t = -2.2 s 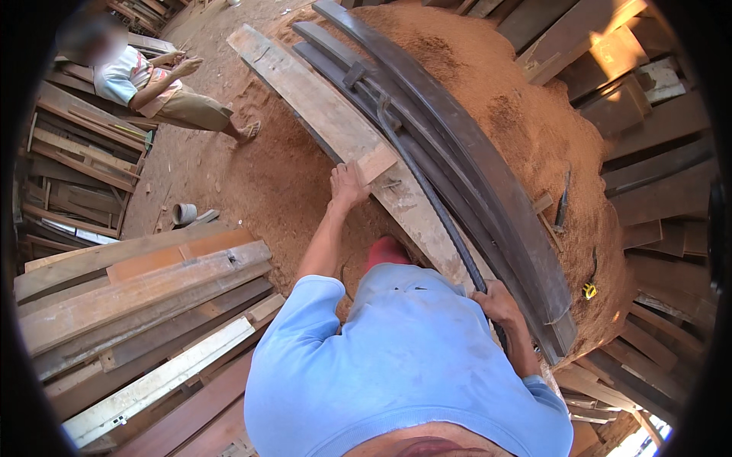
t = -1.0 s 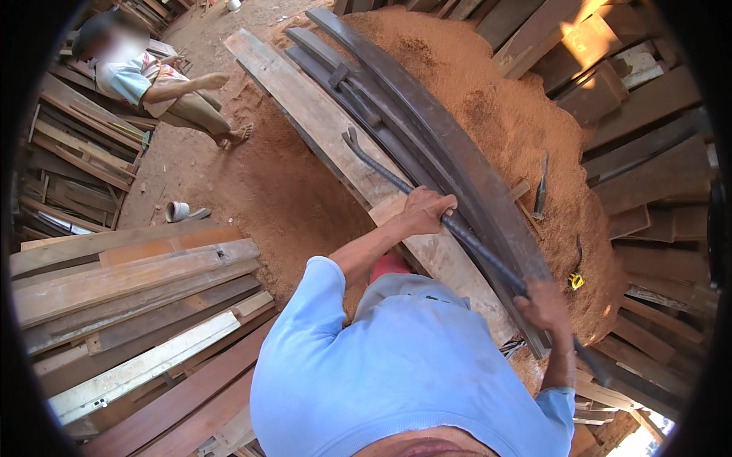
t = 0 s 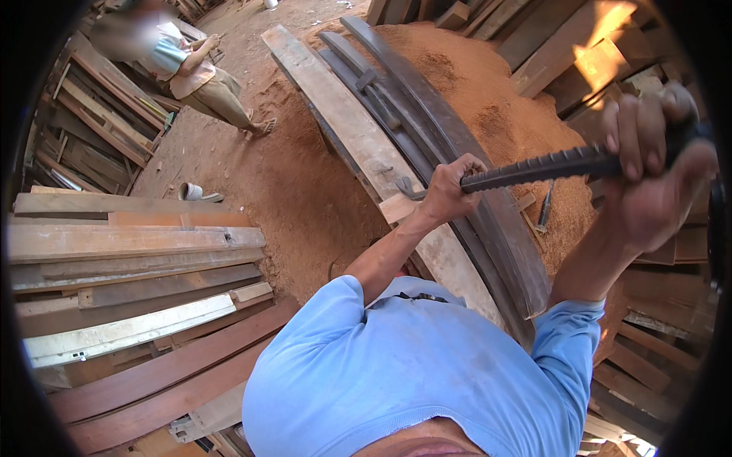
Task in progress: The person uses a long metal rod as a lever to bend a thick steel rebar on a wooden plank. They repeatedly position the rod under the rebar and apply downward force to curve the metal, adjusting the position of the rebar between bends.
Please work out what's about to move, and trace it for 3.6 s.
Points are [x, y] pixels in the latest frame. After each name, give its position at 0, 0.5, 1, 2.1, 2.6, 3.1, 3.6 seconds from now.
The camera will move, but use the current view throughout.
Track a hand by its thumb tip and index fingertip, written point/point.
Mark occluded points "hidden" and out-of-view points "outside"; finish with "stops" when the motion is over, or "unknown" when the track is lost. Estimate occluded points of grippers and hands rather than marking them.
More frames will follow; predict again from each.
long rebar crowbar: [526, 171] [420, 84] [433, 94] [501, 273] [492, 256] [481, 236] [500, 259]
left hand: [479, 183]/[480, 173] [431, 138]/[434, 132] [435, 146]/[436, 138] [455, 242]/[452, 210] [406, 225]/[389, 204] [407, 219]/[387, 201] [405, 218]/[381, 190]

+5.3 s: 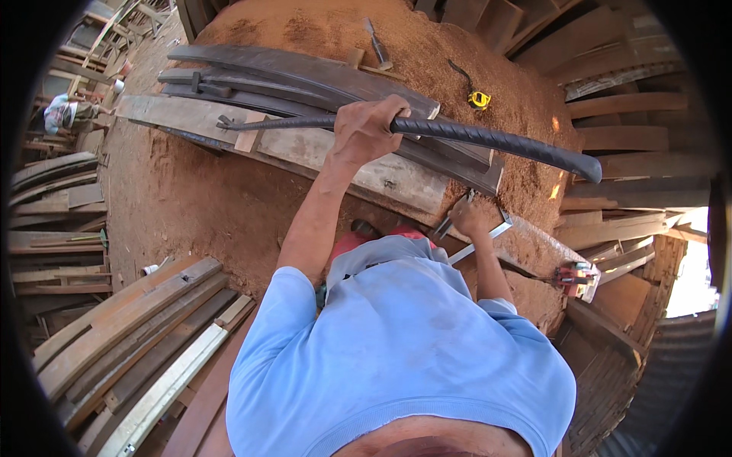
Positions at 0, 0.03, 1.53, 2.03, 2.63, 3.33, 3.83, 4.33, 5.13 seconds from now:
long rebar crowbar: [417, 127] [418, 128] [393, 107] [401, 138] [402, 131] [407, 166] [378, 149] [393, 168] [376, 180]
metal pincers: [452, 217] [455, 213] [477, 209] stops
left hand: [402, 118]/[402, 110] [402, 118]/[402, 110] [452, 97]/[453, 81] [460, 123]/[434, 93] [395, 94]/[395, 112] [410, 119]/[414, 138] [423, 128]/[429, 144] [422, 141]/[431, 147] [427, 177]/[435, 153]
right hand: [450, 214]/[461, 208] [446, 218]/[459, 212] [584, 123]/[565, 126] [572, 191]/[566, 181] [550, 174]/[556, 163] [567, 241]/[552, 216] [570, 247]/[542, 214] [544, 234]/[532, 217] [568, 295]/[548, 250]

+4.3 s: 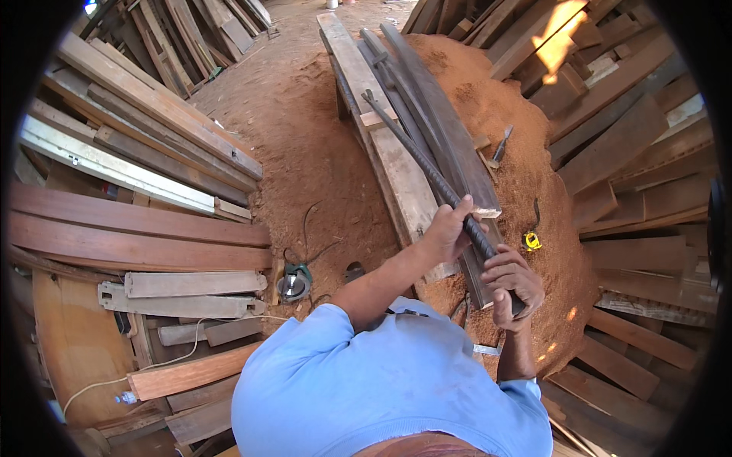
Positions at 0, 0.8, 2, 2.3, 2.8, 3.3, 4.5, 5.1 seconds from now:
long rebar crowbar: [437, 183] [424, 161] [440, 195] [435, 197] [431, 195] [416, 203] [404, 193] [403, 195]
left hand: [468, 199]/[470, 211] [450, 217]/[468, 203] [471, 248]/[481, 240] [459, 254]/[463, 224] [466, 220]/[461, 225] [453, 264]/[452, 267] [368, 110]/[371, 100] [366, 102]/[370, 99]
right hand: [495, 294]/[495, 288] [483, 322]/[490, 294] [482, 293]/[483, 284] [475, 299]/[488, 293] [468, 297]/[481, 294] [448, 322]/[460, 316] [422, 291]/[430, 297] [419, 289]/[426, 295]

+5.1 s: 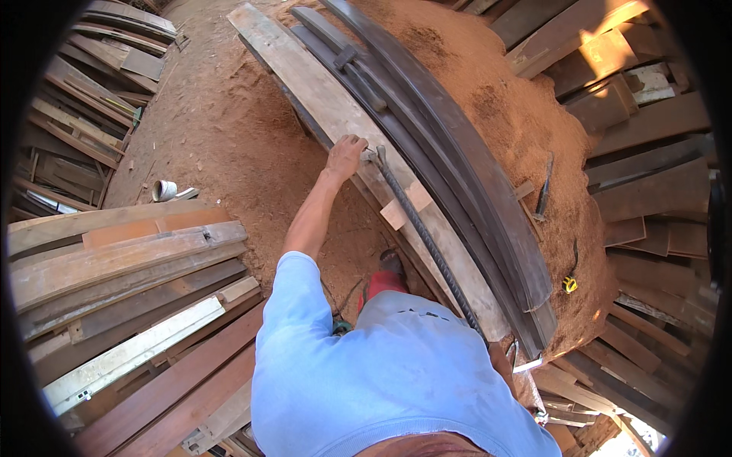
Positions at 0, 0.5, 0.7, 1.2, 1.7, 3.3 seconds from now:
long rebar crowbar: [429, 242] [429, 240] [427, 238] [424, 240] [446, 261] [595, 309]
thin metal nail: [371, 152] [372, 149] [377, 141] [342, 124] [351, 136] [351, 136]
left hand: [358, 153]/[363, 147] [365, 149]/[368, 147] [368, 142]/[373, 141] [340, 128]/[333, 123] [444, 255]/[460, 235] [417, 195]/[404, 174]
right hand: [476, 352]/[481, 349] [478, 349]/[483, 345] [477, 348]/[482, 345] [476, 352]/[480, 348] [492, 355]/[494, 347] [671, 364]/[682, 308]

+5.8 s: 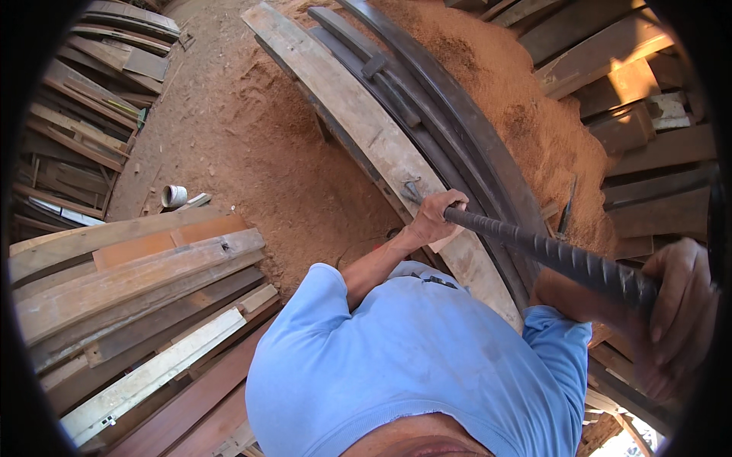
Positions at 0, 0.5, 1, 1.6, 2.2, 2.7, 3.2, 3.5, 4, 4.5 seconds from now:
long rebar crowbar: [526, 241] [540, 218] [539, 225] [532, 309] [563, 291] [551, 279] [487, 286] [498, 288] [545, 278] [553, 282]
small wooden block: [445, 236] [445, 236] [445, 236] [453, 242] [480, 257] [480, 257] [461, 232] [452, 229] [445, 233] hidden
left hand: [463, 208]/[463, 202] [459, 208]/[464, 201] [456, 210]/[464, 203] [463, 232]/[471, 226] [471, 234]/[479, 224] [461, 211]/[466, 201] [441, 231]/[464, 205] [442, 230]/[463, 213] [448, 213]/[456, 204] [490, 242]/[494, 215]

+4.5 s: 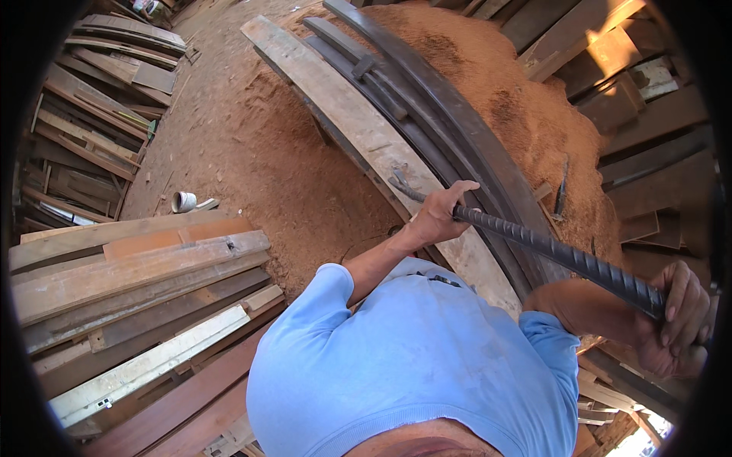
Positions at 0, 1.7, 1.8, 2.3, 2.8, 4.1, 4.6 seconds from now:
long rebar crowbar: [532, 240] [514, 196] [504, 195] [490, 206] [509, 217] [525, 284] [548, 299]
small wooden block: hidden [410, 187] [411, 187] [425, 199] [410, 201] stops
left hand: [472, 217]/[473, 188] [408, 204]/[387, 182] [408, 205]/[388, 182] [414, 206]/[396, 188] [447, 194]/[453, 175] [455, 217]/[460, 211] [476, 229]/[480, 223]

